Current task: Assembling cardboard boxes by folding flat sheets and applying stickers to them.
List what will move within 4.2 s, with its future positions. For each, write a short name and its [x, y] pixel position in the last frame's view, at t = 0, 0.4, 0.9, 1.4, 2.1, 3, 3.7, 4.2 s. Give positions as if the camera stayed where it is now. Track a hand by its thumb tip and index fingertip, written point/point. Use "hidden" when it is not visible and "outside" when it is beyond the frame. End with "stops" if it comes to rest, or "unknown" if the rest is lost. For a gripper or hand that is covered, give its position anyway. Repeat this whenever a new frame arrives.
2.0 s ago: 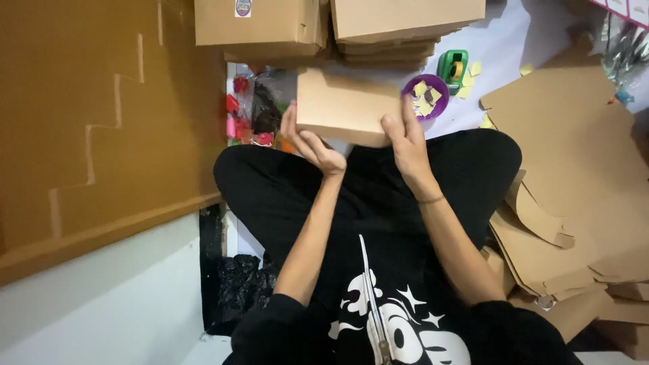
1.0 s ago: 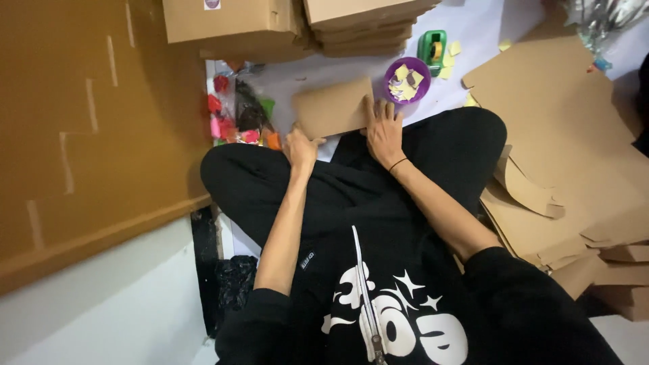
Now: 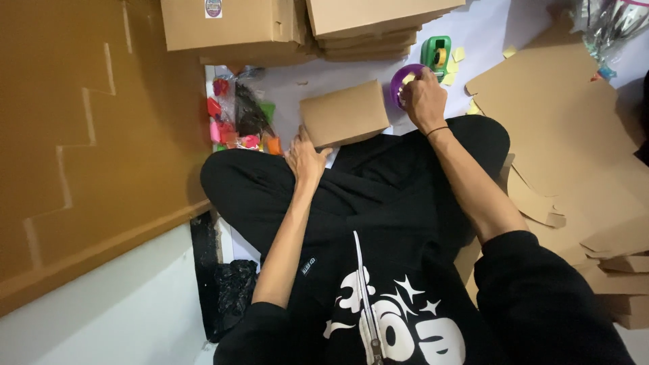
small brown cardboard box: [344, 114] [344, 114] [344, 114] [350, 106] [348, 108] [343, 98] stops
purple logo sticker: hidden [424, 88] hidden hidden [450, 107] stops
left hand: [330, 151]/[302, 126] [319, 152]/[303, 126] [348, 148]/[331, 115] [357, 146]/[359, 111] [366, 129]/[374, 112] [367, 132]/[367, 129] [365, 120]/[363, 120] [366, 121]/[367, 119]
right hand: [404, 92]/[407, 93] [421, 93]/[423, 90] [463, 92]/[461, 83] [462, 98]/[459, 80] [481, 106]/[487, 102] [369, 122]/[358, 104] stops

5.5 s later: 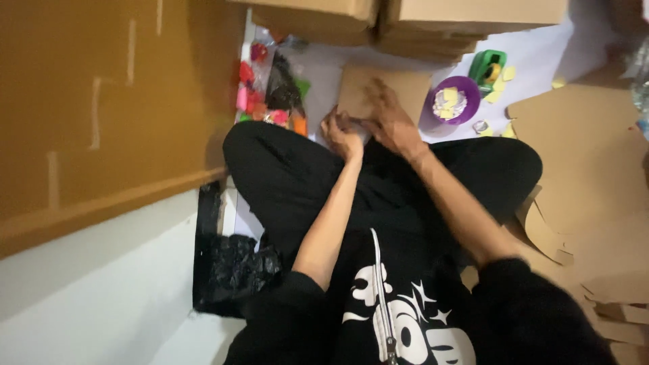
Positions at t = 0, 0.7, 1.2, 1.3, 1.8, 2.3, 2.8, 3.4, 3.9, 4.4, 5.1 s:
small brown cardboard box: [383, 97] [392, 95] [391, 96] [389, 98] [388, 106] [399, 105] [388, 110] stops
purple logo sticker: hidden hidden hidden hidden hidden hidden hidden hidden [448, 90] [466, 94] [458, 104]
left hand: [345, 114]/[339, 107] [363, 135]/[345, 95] [338, 115]/[343, 81] [336, 118]/[342, 84] [345, 136]/[338, 113] [354, 135]/[366, 115] [349, 135]/[366, 121] [350, 132]/[368, 117] [351, 130]/[368, 117] [361, 138]/[367, 121] [459, 109]/[455, 91]
right hand: [360, 123]/[361, 85] [403, 126]/[429, 98] [408, 127]/[414, 96] [406, 129]/[416, 97] [418, 142]/[424, 137] [445, 91]/[443, 90] [436, 95]/[443, 88] [449, 88]/[450, 94] [450, 86]/[449, 81] [470, 93]/[471, 91] [467, 101]/[479, 85]

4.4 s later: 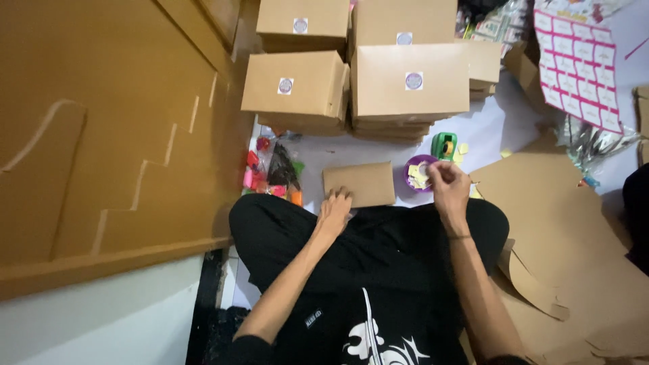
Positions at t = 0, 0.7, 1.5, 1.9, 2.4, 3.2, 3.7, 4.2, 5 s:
purple logo sticker: [426, 169] [397, 177] [390, 192] [388, 192] [399, 204] [404, 227] [405, 235] [405, 245] [407, 253]
left hand: [348, 211]/[351, 196] [398, 181]/[393, 169] [384, 192]/[387, 182] [387, 195]/[387, 183] [397, 205]/[401, 199] [396, 231]/[399, 228] [395, 237]/[403, 233] [389, 242]/[401, 242] [392, 250]/[404, 250]
right hand: [429, 168]/[429, 167] [402, 175]/[408, 164] [393, 185]/[395, 176] [397, 186]/[405, 178] [400, 195]/[401, 197] [400, 221]/[414, 228] [402, 227]/[415, 232] [401, 241]/[415, 248] [401, 248]/[417, 258]

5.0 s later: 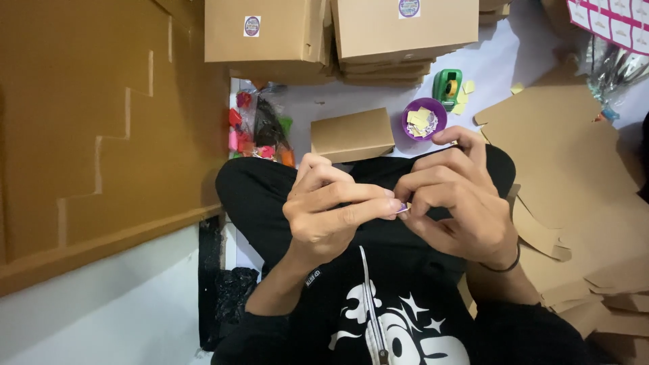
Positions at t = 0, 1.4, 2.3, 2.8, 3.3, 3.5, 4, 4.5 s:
left hand: [385, 206]/[400, 206] [390, 218]/[400, 222] [392, 217]/[401, 218] [397, 215]/[402, 217] [403, 218]/[402, 212] stops
right hand: [396, 202]/[414, 213] [395, 205]/[407, 216] [408, 208]/[417, 218] [409, 215]/[412, 223] [409, 207]/[412, 215] [418, 194]/[416, 209] [415, 204]/[418, 217] [415, 201]/[421, 217]

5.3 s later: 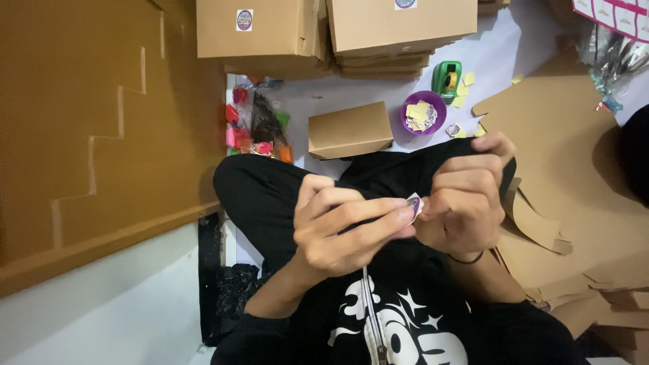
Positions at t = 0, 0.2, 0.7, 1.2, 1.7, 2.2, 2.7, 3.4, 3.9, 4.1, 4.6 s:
small brown cardboard box: [350, 130] [350, 130] [350, 130] [350, 130] [350, 130] [344, 128] [346, 121] [320, 117] [324, 109] [328, 110] [340, 105]
purple logo sticker: [414, 207] [415, 209] [417, 178] [384, 132] [349, 129] [371, 173] [356, 151] [331, 150] [313, 149] [314, 147] [309, 156]
yellow sticker backing paper: hidden hidden [413, 184] [445, 112] [497, 118] stops
left hand: [413, 221]/[411, 214] [401, 216]/[406, 202] [415, 168]/[417, 161] [374, 122]/[375, 126] [345, 127]/[343, 125] [367, 167]/[370, 167] [353, 147]/[350, 137] [322, 159]/[314, 144] [313, 153]/[307, 149] [307, 144]/[307, 143] [311, 161]/[307, 152]
right hand: [418, 185]/[429, 206] [419, 182]/[426, 195] [414, 160]/[413, 166] [462, 107]/[462, 111] [380, 147]/[381, 125] [373, 152]/[368, 124] [371, 148]/[367, 127] [314, 137]/[323, 120] [320, 137]/[299, 114] [323, 150]/[306, 123] [324, 132]/[311, 115]

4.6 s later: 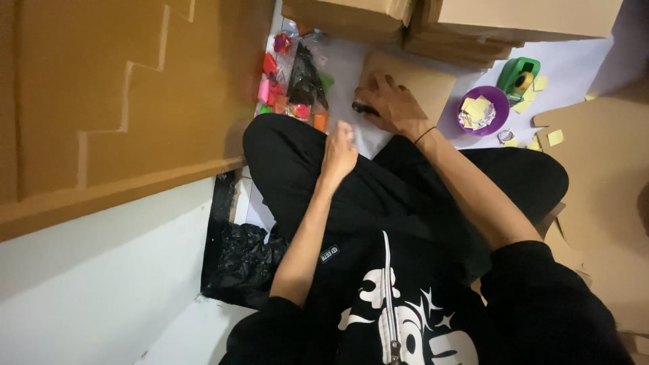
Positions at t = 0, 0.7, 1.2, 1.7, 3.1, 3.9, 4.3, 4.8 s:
purple logo sticker: [350, 138] [377, 115] [362, 126] [376, 116] [371, 110] [401, 107] stops
left hand: [350, 144]/[349, 133] [370, 118]/[372, 114] [355, 129]/[352, 120] [369, 122]/[373, 115] [368, 108]/[371, 95] [394, 102]/[393, 101] stops
right hand: [371, 116]/[362, 94] [394, 111]/[362, 85] [391, 116]/[361, 87] [379, 121]/[359, 91] [412, 125]/[426, 104] [411, 110]/[413, 102] stops

